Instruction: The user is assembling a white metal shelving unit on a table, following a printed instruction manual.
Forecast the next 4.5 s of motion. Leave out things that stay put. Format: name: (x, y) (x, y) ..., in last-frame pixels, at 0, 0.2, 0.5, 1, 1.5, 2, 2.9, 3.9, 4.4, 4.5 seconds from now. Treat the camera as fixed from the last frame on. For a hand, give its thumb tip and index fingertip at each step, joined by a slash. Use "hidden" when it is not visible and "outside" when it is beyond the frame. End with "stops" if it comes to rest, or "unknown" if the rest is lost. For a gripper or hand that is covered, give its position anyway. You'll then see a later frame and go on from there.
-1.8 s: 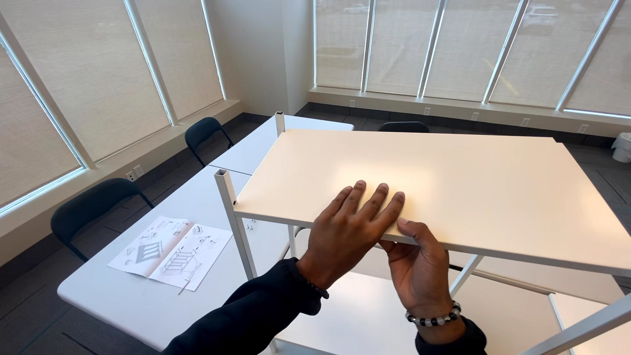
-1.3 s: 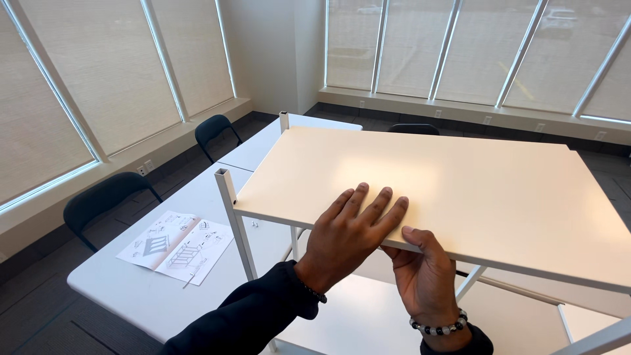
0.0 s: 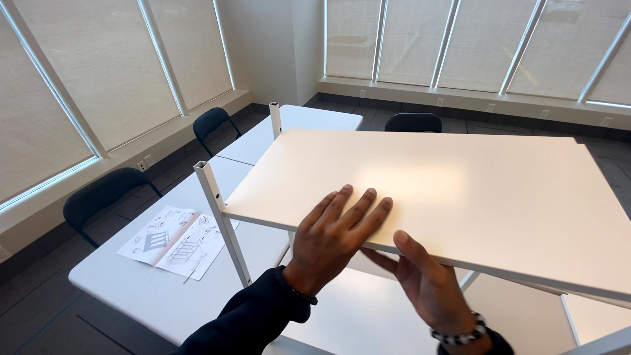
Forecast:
white rectangular shelf panel: (424, 197) (426, 198) (421, 196) (417, 193) (412, 190) (417, 190) (417, 193) (394, 202) stops
left hand: (375, 223)/(385, 201) (366, 213)/(387, 199) (362, 213)/(387, 202) (360, 214)/(384, 197) (359, 212)/(381, 195) (361, 202)/(377, 193) (359, 214)/(371, 199) stops
right hand: (399, 236)/(399, 207) (394, 340)/(370, 308) outside (596, 194)/(602, 143) (596, 160)/(605, 115) (546, 160)/(553, 121) (546, 156)/(555, 132) (571, 191)/(535, 209) unknown

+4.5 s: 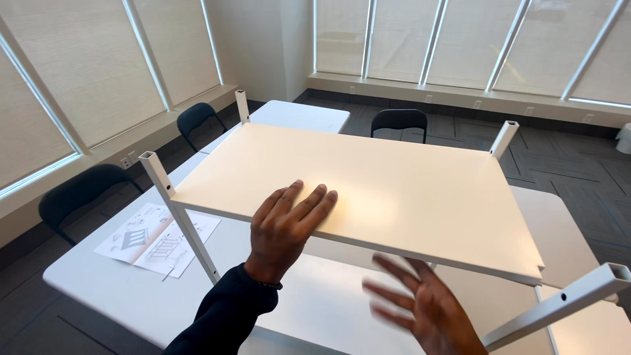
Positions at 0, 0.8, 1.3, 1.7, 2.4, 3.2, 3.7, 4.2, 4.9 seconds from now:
white rectangular shelf panel: (355, 192) (366, 194) (363, 197) (358, 191) (352, 188) (349, 184) (360, 179) (352, 186) (356, 190)
white square metal post: (532, 319) (532, 319) (532, 319) (532, 319) (532, 319) (535, 314) (526, 307) (521, 304) (528, 310)
left hand: (321, 201)/(330, 193) (348, 260)/(358, 239) (333, 225)/(341, 205) (344, 215)/(328, 194) (344, 219)/(321, 191) (341, 218)/(316, 192) (338, 217)/(313, 194) (338, 219)/(315, 195) (342, 224)/(317, 196)
right hand: (424, 281)/(400, 249) (414, 244)/(409, 240) (414, 245)/(407, 241) (418, 241)/(409, 218) (452, 305)/(414, 280) (551, 317)/(539, 263) (542, 295)/(545, 258) (541, 297)/(537, 265) (556, 298)/(567, 277)

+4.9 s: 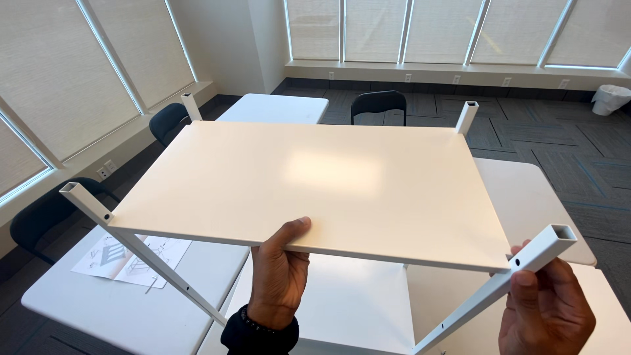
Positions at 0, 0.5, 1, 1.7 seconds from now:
white rectangular shelf panel: (318, 184) (347, 190) stops
white square metal post: (493, 290) (530, 323) stops
left hand: (306, 221)/(280, 194) (328, 227)/(308, 205) (328, 227)/(304, 198) (448, 249)/(415, 217)
right hand: (523, 274)/(534, 251) (565, 304)/(578, 287) (555, 247)/(504, 239) (524, 241)/(483, 206)

